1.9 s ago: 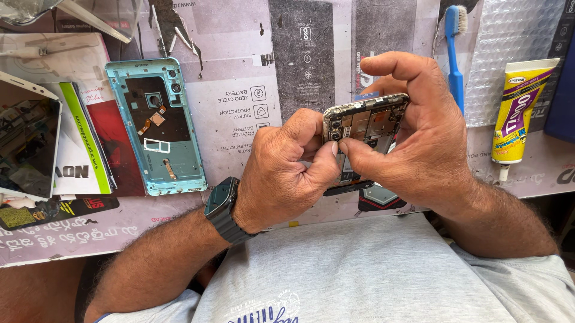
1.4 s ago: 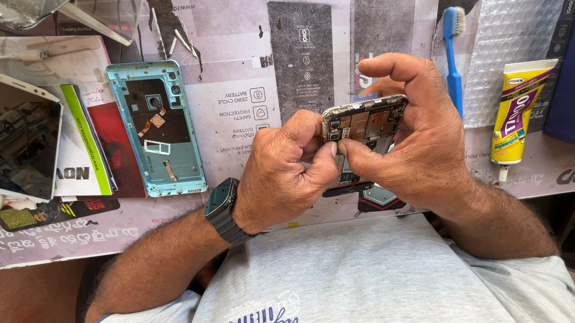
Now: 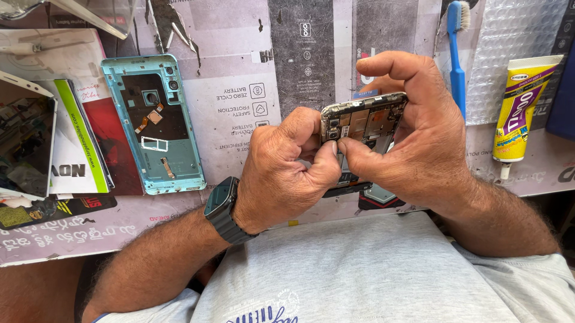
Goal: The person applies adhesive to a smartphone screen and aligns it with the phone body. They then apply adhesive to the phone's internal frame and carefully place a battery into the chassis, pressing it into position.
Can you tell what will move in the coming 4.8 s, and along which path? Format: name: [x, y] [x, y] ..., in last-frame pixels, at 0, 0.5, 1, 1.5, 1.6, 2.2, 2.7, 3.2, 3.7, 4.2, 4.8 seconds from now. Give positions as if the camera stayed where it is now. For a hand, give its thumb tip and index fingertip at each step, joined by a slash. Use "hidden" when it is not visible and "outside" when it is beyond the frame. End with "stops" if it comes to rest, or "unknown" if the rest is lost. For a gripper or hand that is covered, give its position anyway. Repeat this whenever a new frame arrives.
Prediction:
opened smartphone chassis: [360, 144] [361, 143] [359, 145] [347, 143] [348, 140] [354, 122] [352, 124] [345, 104] [348, 107] stops
left hand: [333, 144]/[328, 138] [331, 144]/[329, 138] [328, 154]/[334, 124] [323, 150]/[329, 121] [324, 147]/[328, 118] [329, 146]/[322, 109] [322, 139]/[321, 109] [315, 127]/[312, 95] [319, 133]/[320, 95] [319, 131]/[315, 93] [321, 132]/[316, 99]
right hand: [342, 144]/[368, 64] [342, 143]/[368, 68] [349, 138]/[374, 65] [342, 149]/[358, 113] [334, 153]/[344, 125] [340, 139]/[404, 61] [344, 133]/[399, 46] [332, 131]/[358, 108] [332, 133]/[355, 118] [332, 133]/[353, 119] [337, 122]/[394, 85]

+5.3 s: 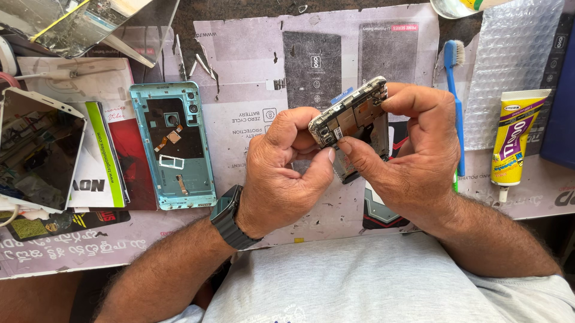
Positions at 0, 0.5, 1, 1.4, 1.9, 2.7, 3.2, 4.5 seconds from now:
opened smartphone chassis: [355, 129] [357, 128] [354, 133] [356, 135] [355, 136] [349, 132] [346, 130] [336, 104]
left hand: [329, 152]/[326, 118] [328, 157]/[327, 120] [328, 151]/[324, 123] [329, 151]/[327, 121] [328, 151]/[322, 124] [324, 139]/[316, 112] [325, 130]/[319, 110] [311, 105]/[302, 75]
right hand: [344, 144]/[387, 104] [344, 143]/[391, 106] [344, 146]/[393, 104] [341, 147]/[409, 69] [338, 147]/[404, 67] [351, 134]/[387, 69] [348, 134]/[379, 65] [336, 140]/[361, 63]

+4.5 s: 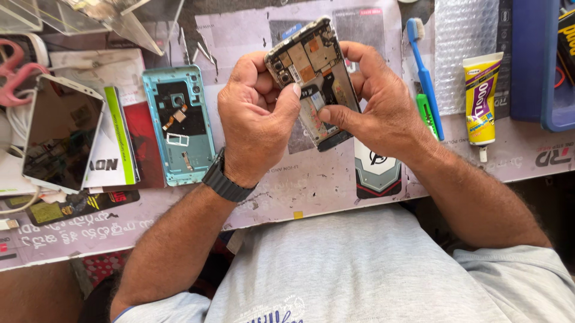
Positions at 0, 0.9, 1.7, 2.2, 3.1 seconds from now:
opened smartphone chassis: [315, 84] [319, 89] [327, 104] [320, 99] [325, 106]
left hand: [294, 86]/[285, 60] [296, 89]/[285, 67] [307, 92]/[299, 69] [299, 92]/[292, 69] [304, 99]/[301, 77]
right hand: [319, 117]/[332, 51] [316, 101]/[333, 57] [324, 117]/[338, 63] [319, 130]/[338, 56] [308, 106]/[323, 59]

